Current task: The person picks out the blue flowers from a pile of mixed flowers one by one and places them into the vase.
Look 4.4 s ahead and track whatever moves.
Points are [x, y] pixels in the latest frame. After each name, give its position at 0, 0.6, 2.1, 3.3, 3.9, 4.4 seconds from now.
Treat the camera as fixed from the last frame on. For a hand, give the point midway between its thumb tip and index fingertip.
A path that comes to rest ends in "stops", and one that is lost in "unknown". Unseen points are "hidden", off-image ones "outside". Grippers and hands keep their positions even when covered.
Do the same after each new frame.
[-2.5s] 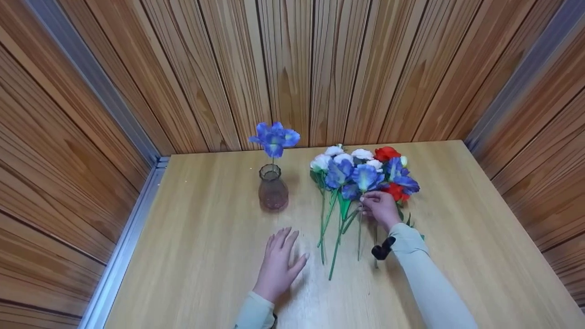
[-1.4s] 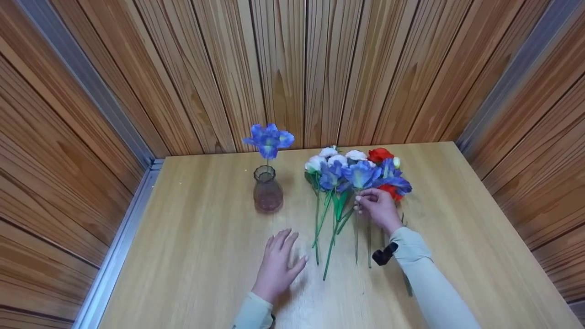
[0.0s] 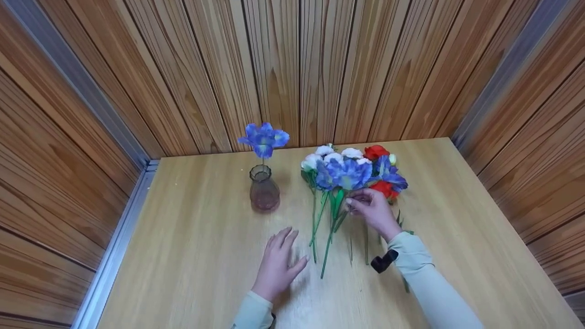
blue artificial iris: [350, 175] [347, 177] [336, 183] [331, 188] stops
left hand: [307, 244] [308, 243] [316, 242] [324, 243] [330, 242] [331, 242]
right hand: [352, 199] [349, 202] [338, 208] [332, 214] stops

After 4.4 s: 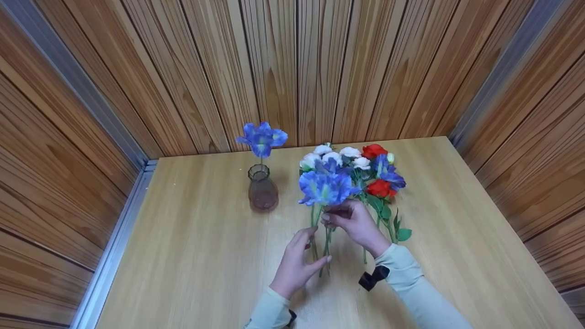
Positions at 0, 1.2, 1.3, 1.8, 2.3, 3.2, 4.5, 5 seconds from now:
blue artificial iris: [326, 189] [324, 191] [324, 191] [324, 192] [323, 195] [321, 196] [305, 189] [294, 181]
left hand: [330, 241] [334, 247] [334, 247] [331, 247] [329, 248] [326, 246] [313, 239] [304, 230]
right hand: [328, 214] [324, 214] [324, 214] [325, 217] [323, 218] [325, 222] [339, 223] [347, 225]

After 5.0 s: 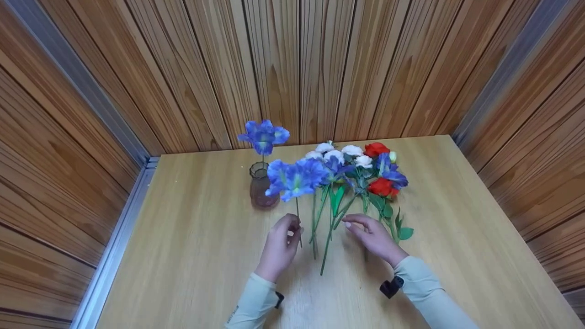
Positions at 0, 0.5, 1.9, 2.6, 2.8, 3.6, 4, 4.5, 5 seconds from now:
blue artificial iris: [296, 179] [287, 173] [263, 154] [248, 134] [245, 126] [241, 114] [238, 108] [241, 105] [237, 113]
left hand: [306, 228] [298, 221] [279, 204] [267, 184] [264, 178] [261, 162] [259, 156] stops
right hand: [349, 223] [353, 225] [359, 228] [360, 228] [360, 228] [365, 227] stops

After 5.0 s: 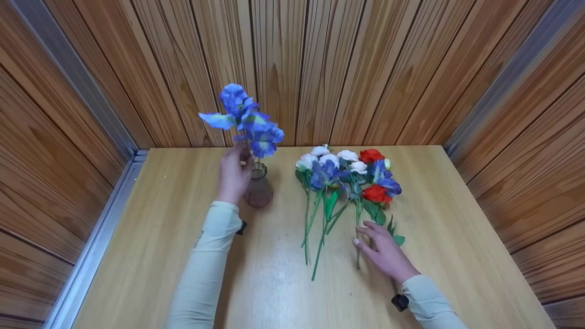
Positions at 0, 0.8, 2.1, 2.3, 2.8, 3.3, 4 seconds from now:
blue artificial iris: [236, 111] [231, 138] [235, 155] stops
left hand: [256, 155] [254, 164] [252, 167] stops
right hand: [360, 236] [358, 240] [358, 244] [357, 245] stops

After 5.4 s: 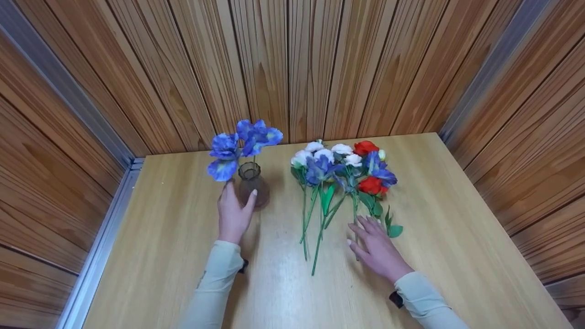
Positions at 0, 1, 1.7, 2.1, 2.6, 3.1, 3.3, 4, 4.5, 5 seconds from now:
left hand: [248, 183] [294, 227] [298, 231] [294, 232] [293, 234] stops
right hand: [352, 233] [352, 226] [353, 207] [355, 194] [358, 184] stops

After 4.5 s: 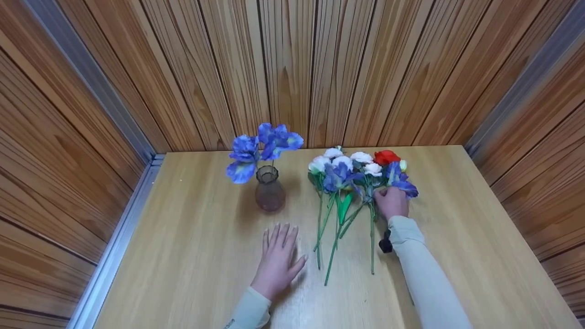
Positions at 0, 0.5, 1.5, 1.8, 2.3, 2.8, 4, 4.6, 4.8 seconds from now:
blue artificial iris: [399, 180] [399, 180] [394, 176] [395, 174] [395, 173] [394, 173] [397, 169] [395, 167] [393, 164]

